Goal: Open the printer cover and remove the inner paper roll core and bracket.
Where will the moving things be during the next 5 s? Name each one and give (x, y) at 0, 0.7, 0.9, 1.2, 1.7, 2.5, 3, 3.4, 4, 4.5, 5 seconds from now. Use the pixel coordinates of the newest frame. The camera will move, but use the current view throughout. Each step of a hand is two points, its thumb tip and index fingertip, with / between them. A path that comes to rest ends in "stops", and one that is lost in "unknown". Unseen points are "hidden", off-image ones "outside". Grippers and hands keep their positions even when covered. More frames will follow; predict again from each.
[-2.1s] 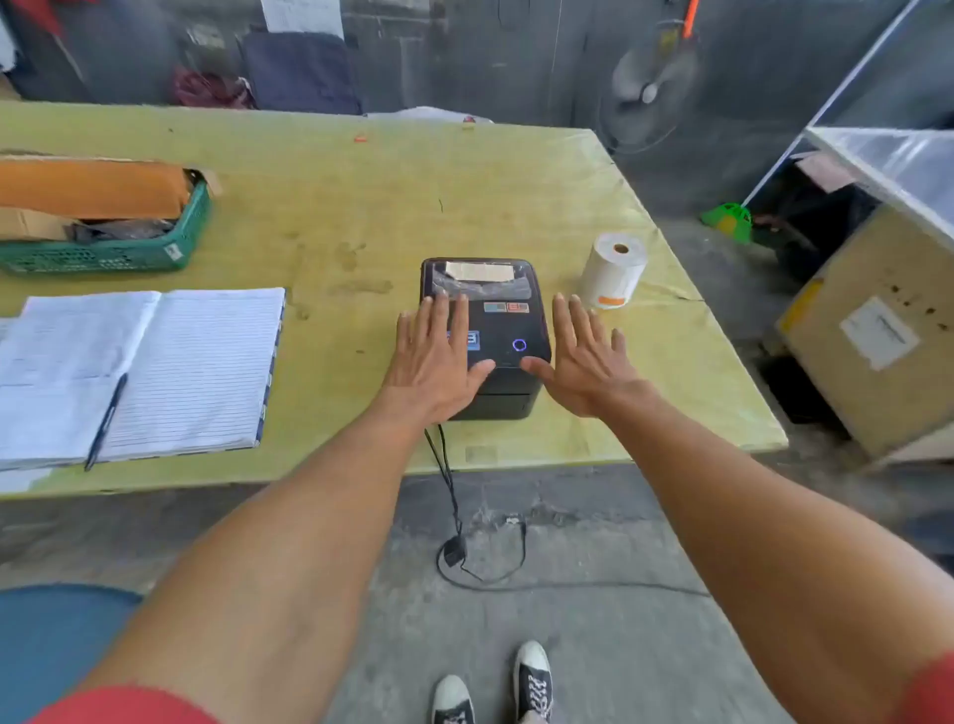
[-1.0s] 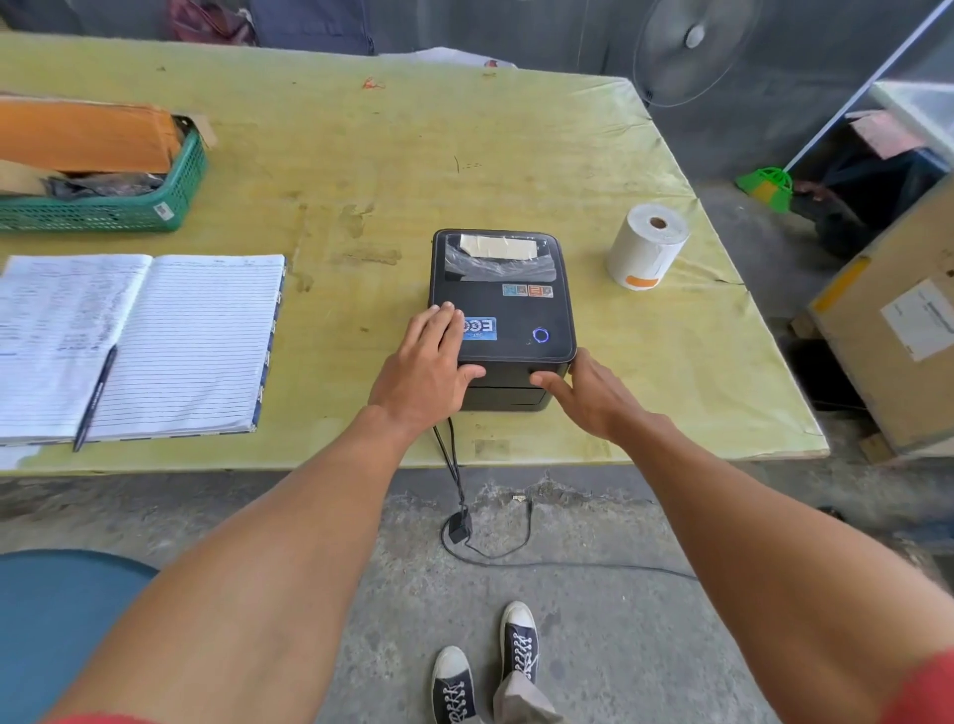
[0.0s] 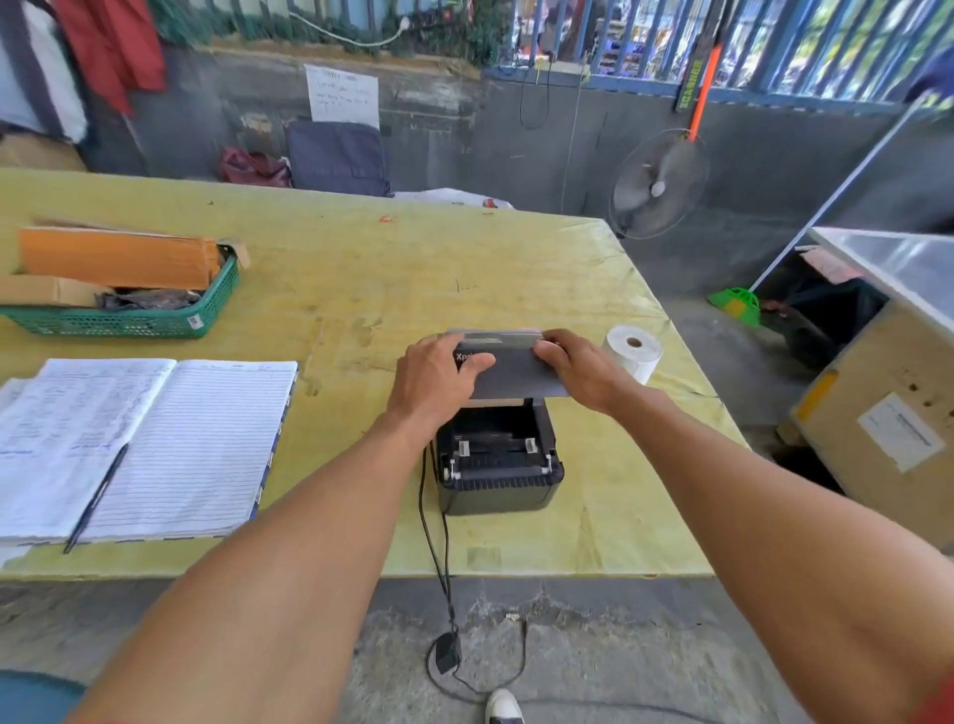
black printer cover: (504, 363) (496, 301) stops
brown cardboard core: hidden (490, 397) (490, 397) (490, 397) (490, 397) (490, 397) (488, 399) (499, 381) (614, 415) (657, 446) (636, 454)
black bracket end plate: hidden (526, 396) (526, 396) (526, 396) (526, 396) (526, 396) (525, 395) (540, 378) (664, 429) (712, 448) (732, 450)
black bracket end plate: hidden (454, 395) (454, 395) (454, 395) (454, 395) (454, 395) (452, 396) (461, 376) (571, 401) (616, 428) (600, 449)
left hand: (490, 354)/(461, 337) (468, 250)/(446, 277) (462, 243)/(447, 272) (456, 246)/(447, 279) (443, 257)/(443, 302) (461, 414)/(439, 372) (461, 410)/(451, 389) (470, 388)/(461, 376) (572, 387)/(577, 406) (659, 431)/(633, 439) (634, 441)/(615, 445)
right hand: (538, 341)/(537, 343) (521, 255)/(539, 283) (520, 249)/(536, 277) (521, 240)/(541, 282) (544, 255)/(548, 302) (521, 415)/(528, 380) (514, 416)/(519, 392) (525, 400)/(538, 384) (655, 412)/(645, 432) (688, 440)/(682, 456) (697, 452)/(719, 466)

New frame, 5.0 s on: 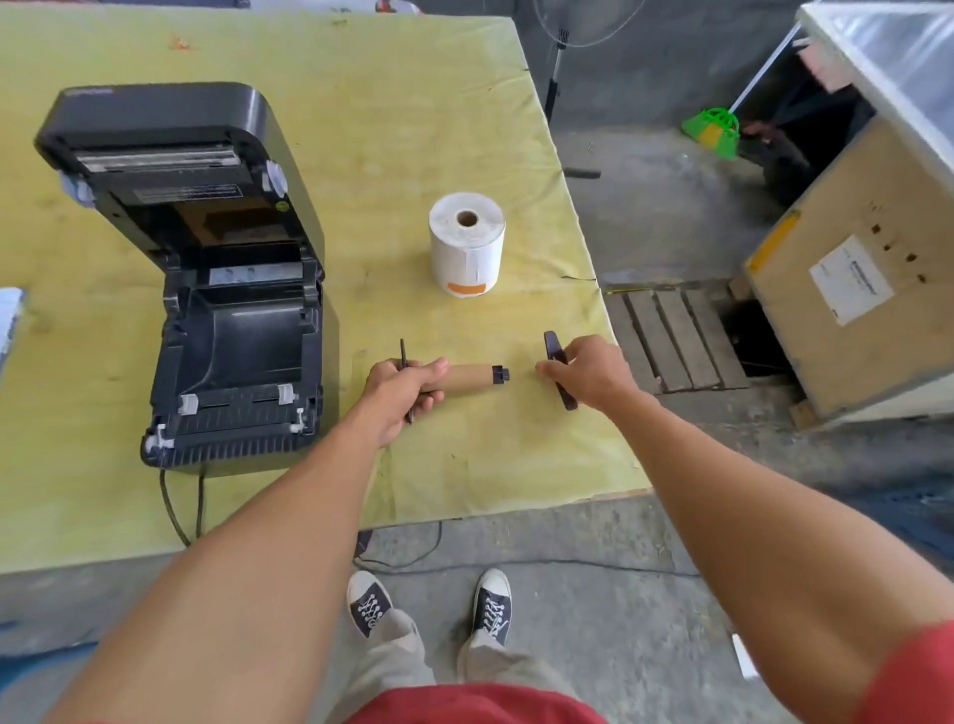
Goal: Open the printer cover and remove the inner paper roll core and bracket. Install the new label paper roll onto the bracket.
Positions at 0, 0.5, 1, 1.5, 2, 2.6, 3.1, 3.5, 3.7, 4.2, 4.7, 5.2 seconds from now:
brown cardboard core: (455, 378) (452, 361) (443, 348) (442, 356) (449, 342) (488, 352) (459, 404) stops
black spindle bar: (499, 375) (498, 359) (517, 327) (513, 395) (513, 408) stops
black bracket end plate: (405, 376) (404, 360) (396, 355) (394, 352) (400, 341) (412, 363) (408, 412) stops
orange tape strip: (465, 288) (465, 288) (465, 288) (465, 288) (465, 288) (465, 288) (465, 288) (465, 288) (465, 288) (465, 288) (469, 291) (491, 246)
left hand: (451, 362)/(429, 368) (450, 345)/(432, 354) (435, 338)/(425, 347) (428, 343)/(421, 351) (433, 332)/(428, 337) (414, 339)/(436, 349) (410, 407)/(396, 389) (404, 408)/(382, 390) (399, 399)/(379, 384) (403, 277)/(401, 257) (474, 261)/(467, 220) (466, 194)/(444, 213)
right hand: (540, 364)/(567, 379) (533, 335)/(544, 358) (557, 312)/(549, 319) (509, 345)/(505, 347) (471, 334)/(481, 350) (489, 305)/(497, 319) (440, 375)/(464, 367) (447, 374)/(473, 372) (446, 369)/(480, 365) (485, 314)/(506, 302) (481, 293)/(504, 267) (469, 238)/(495, 210)

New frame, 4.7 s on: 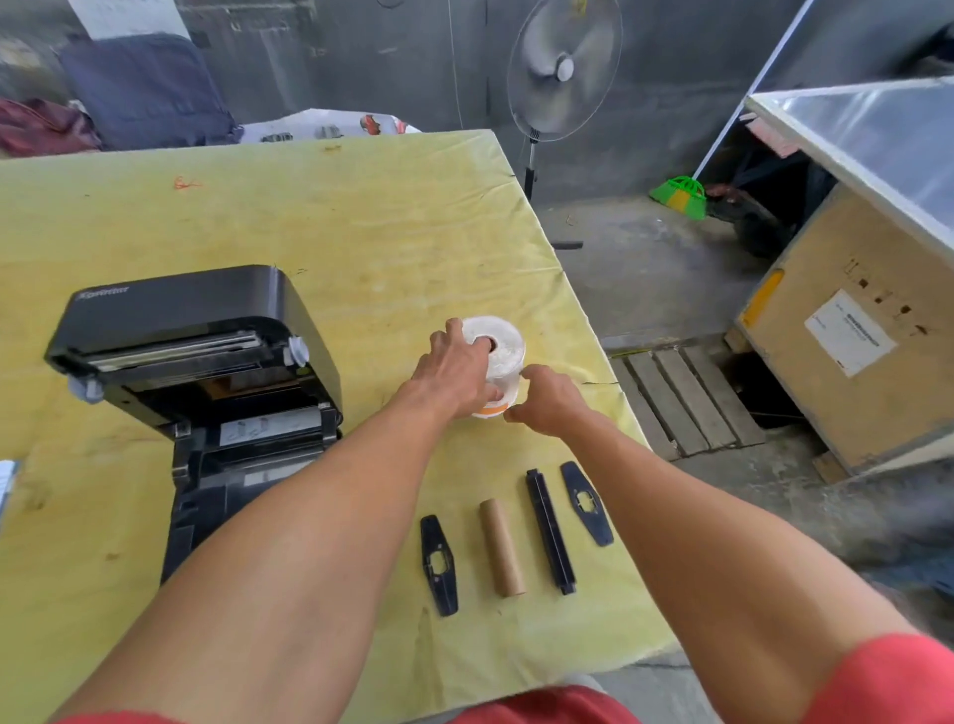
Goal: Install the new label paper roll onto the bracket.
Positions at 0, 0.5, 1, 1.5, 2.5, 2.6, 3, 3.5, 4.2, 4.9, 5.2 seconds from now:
white label paper roll: (492, 363) (482, 348) (441, 365) (422, 405) (459, 359) (458, 357) (444, 349) (454, 340) (443, 341) (442, 365) (459, 400)
orange tape strip: (490, 411) (510, 363) (469, 344) (455, 385) (483, 332) (498, 299) (513, 360) (522, 402) (529, 407) (531, 415) (531, 415)
left hand: (498, 389)/(485, 344) (483, 323)/(459, 338) (405, 330)/(423, 356) (375, 364)/(401, 405) (417, 321)/(432, 355) (418, 319)/(430, 353) (407, 313)/(419, 343) (419, 305)/(426, 338) (406, 306)/(417, 336) (397, 321)/(414, 356) (419, 373)/(429, 384)
right hand: (506, 415)/(524, 381) (490, 366)/(510, 328) (456, 341)/(465, 321) (463, 363)/(450, 369) (505, 310)/(500, 318) (520, 291)/(517, 296) (511, 373)/(519, 355) (522, 415)/(520, 389) (530, 420)/(535, 378) (457, 365)/(469, 367) (481, 389)/(483, 406)

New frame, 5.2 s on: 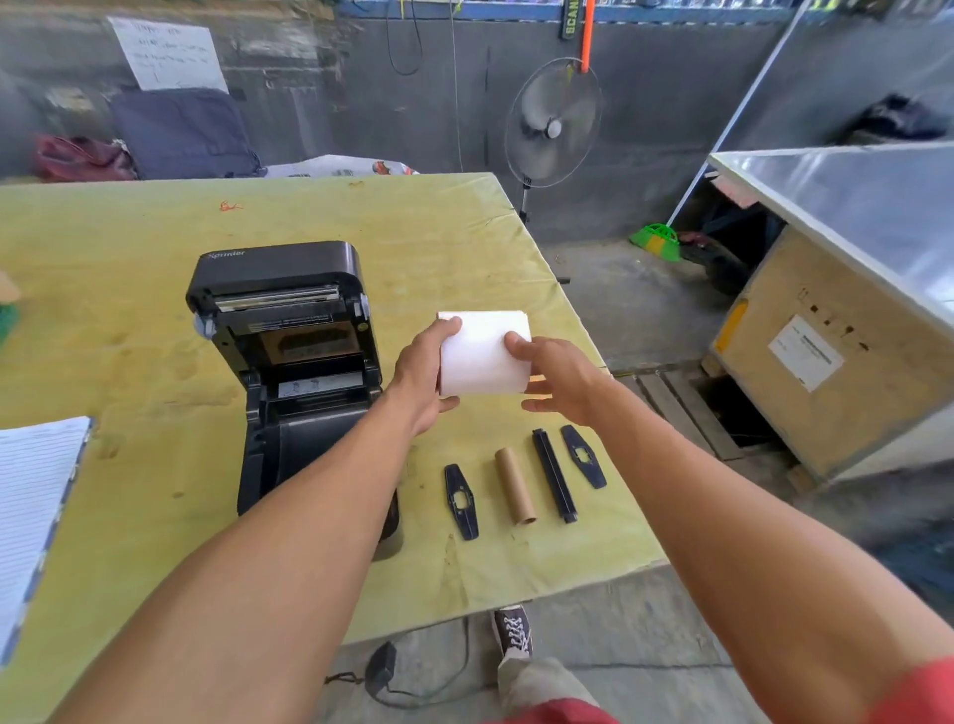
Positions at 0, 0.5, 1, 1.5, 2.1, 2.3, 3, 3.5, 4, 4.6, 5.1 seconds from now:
black spindle bar: (555, 475) (555, 475) (556, 476) (557, 348) (529, 312) (530, 310) (528, 337) (532, 358) (521, 356) (524, 359) (500, 351)
black bracket end plate: (583, 455) (583, 455) (583, 455) (583, 455) (583, 455) (583, 455) (583, 455) (583, 455) (583, 460) (523, 357) (500, 351)
white label paper roll: (484, 352) (470, 377) (467, 394) (455, 367) (447, 327) (449, 324) (478, 343) (482, 360) (474, 362) (475, 365) (448, 354)
left hand: (458, 324)/(463, 337) (440, 349)/(444, 370) (435, 372)/(435, 386) (421, 339)/(418, 363) (413, 291)/(414, 320) (415, 290)/(417, 317) (447, 306)/(443, 335) (453, 328)/(445, 355) (449, 332)/(436, 358) (450, 332)/(437, 362) (419, 322)/(412, 346)
right hand: (504, 338)/(503, 358) (524, 353)/(519, 387) (546, 445)/(553, 435) (580, 329)/(580, 331) (560, 294)/(576, 294) (567, 296)/(577, 298) (541, 333)/(524, 336) (558, 362)/(554, 377) (574, 442)/(577, 434) (533, 348)/(524, 357) (515, 352)/(494, 345)

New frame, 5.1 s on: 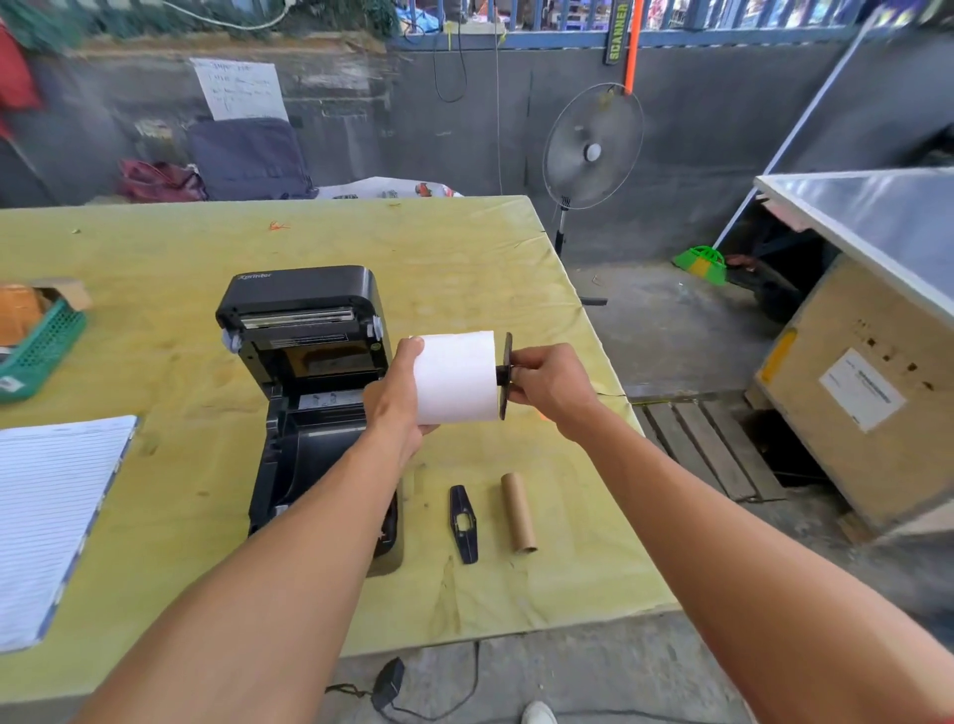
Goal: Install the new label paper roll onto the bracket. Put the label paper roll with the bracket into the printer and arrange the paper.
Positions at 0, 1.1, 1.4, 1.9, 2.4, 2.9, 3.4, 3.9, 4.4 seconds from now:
black spindle bar: (502, 376) (451, 353) (468, 352) (479, 377) (475, 372) hidden hidden hidden hidden
black bracket end plate: (505, 376) (551, 332) (566, 319) (567, 337) (564, 325) (515, 346) (380, 399) hidden hidden
black bracket end plate: (464, 522) (464, 522) (462, 526) (467, 479) (464, 376) (421, 391) (278, 419) hidden hidden
white label paper roll: (453, 376) (503, 358) (519, 350) (528, 370) (523, 360) (473, 383) (335, 436) (293, 419) (309, 424)
left hand: (426, 345)/(420, 367) (428, 333)/(452, 355) (469, 508)/(446, 492) (473, 470)/(468, 480) (457, 372)/(472, 393) (423, 390)/(433, 410) (303, 434)/(320, 432) (265, 416)/(279, 423) (288, 428)/(295, 423)
right hand: (520, 377)/(500, 369) (520, 326)/(525, 353) (536, 318)/(536, 341) (541, 337)/(544, 360) (537, 324)/(545, 350) (484, 345)/(498, 369) (353, 394)/(382, 419) (309, 392)/(349, 396) (320, 426)/(332, 412)

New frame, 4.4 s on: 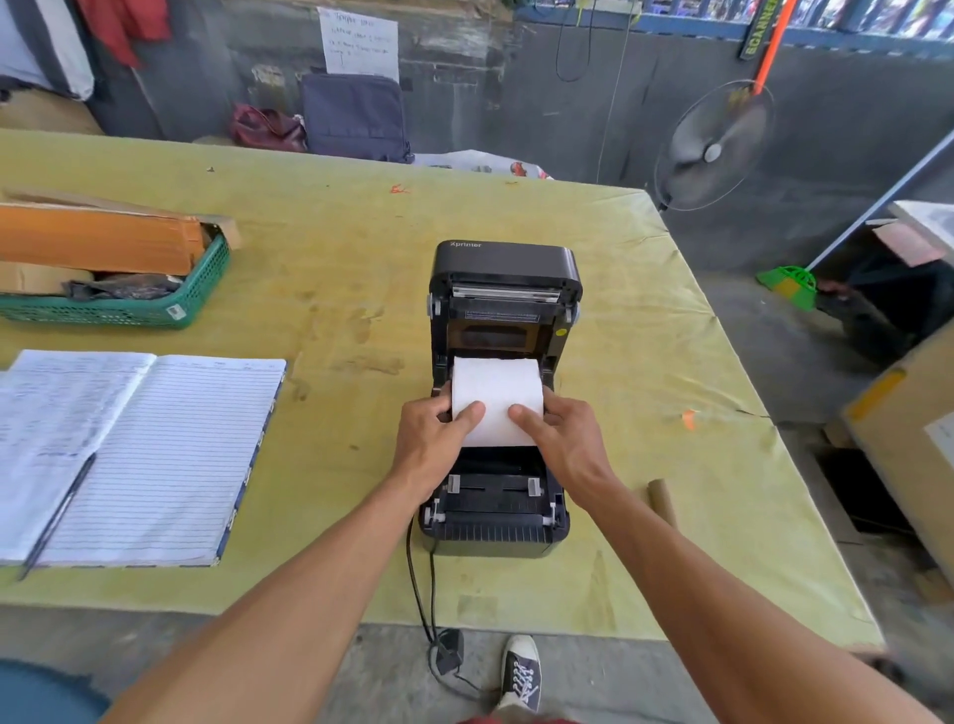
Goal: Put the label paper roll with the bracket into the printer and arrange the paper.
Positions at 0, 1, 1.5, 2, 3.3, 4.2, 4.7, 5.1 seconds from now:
white label paper roll: (496, 402) (498, 412) stops
left hand: (479, 402)/(477, 398) (482, 411)/(475, 407) (481, 413)/(473, 418) (483, 419)/(470, 413) (484, 430)/(449, 362) (462, 453)/(470, 421) (448, 453)/(466, 440) (439, 462)/(450, 463)
right hand: (513, 406)/(516, 393) (515, 411)/(522, 417) (531, 415)/(523, 417) (532, 432)/(526, 447) (518, 440)/(540, 373) (514, 461)/(519, 418) (524, 464)/(527, 456) (535, 498)/(530, 486)

